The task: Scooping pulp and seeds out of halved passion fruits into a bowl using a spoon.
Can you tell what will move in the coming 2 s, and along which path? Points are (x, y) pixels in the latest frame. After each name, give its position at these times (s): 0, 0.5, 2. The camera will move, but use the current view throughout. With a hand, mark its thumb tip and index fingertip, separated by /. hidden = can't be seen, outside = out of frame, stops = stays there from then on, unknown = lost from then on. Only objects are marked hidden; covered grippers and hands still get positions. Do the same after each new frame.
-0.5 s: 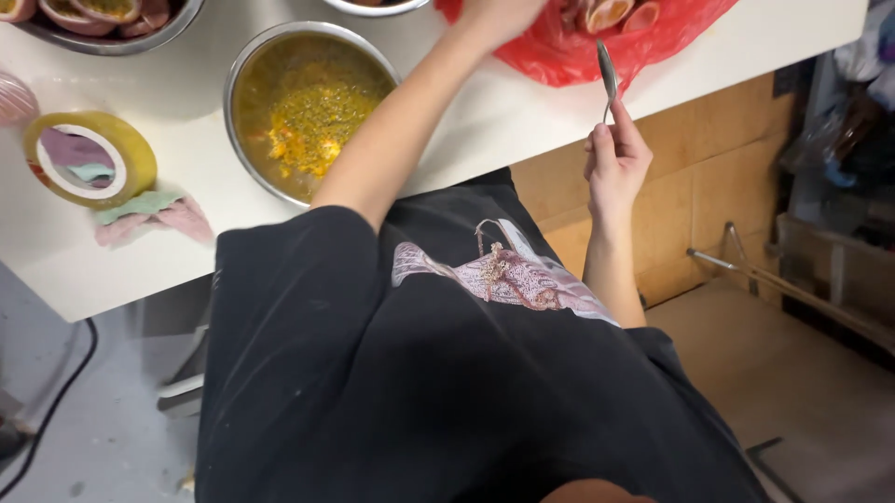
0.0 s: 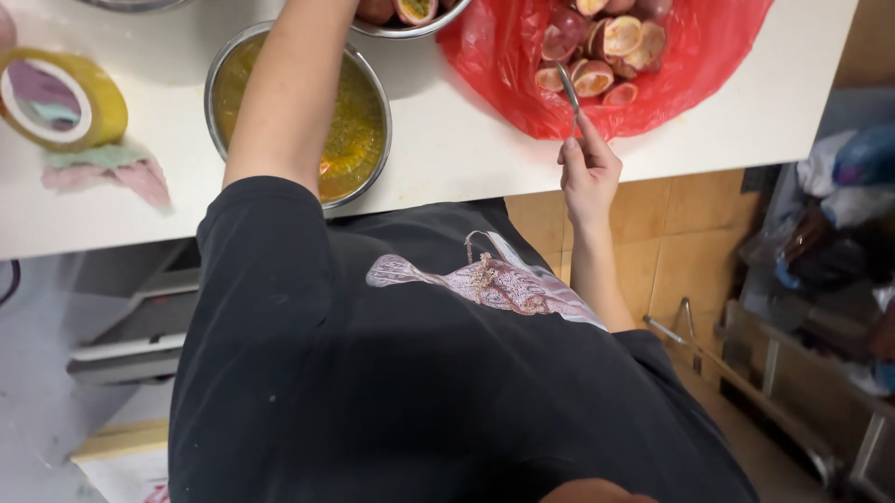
metal spoon: (571, 94) (430, 46) (251, 129)
right hand: (569, 142)/(580, 112) (459, 94)/(454, 60) (293, 151)/(261, 127)

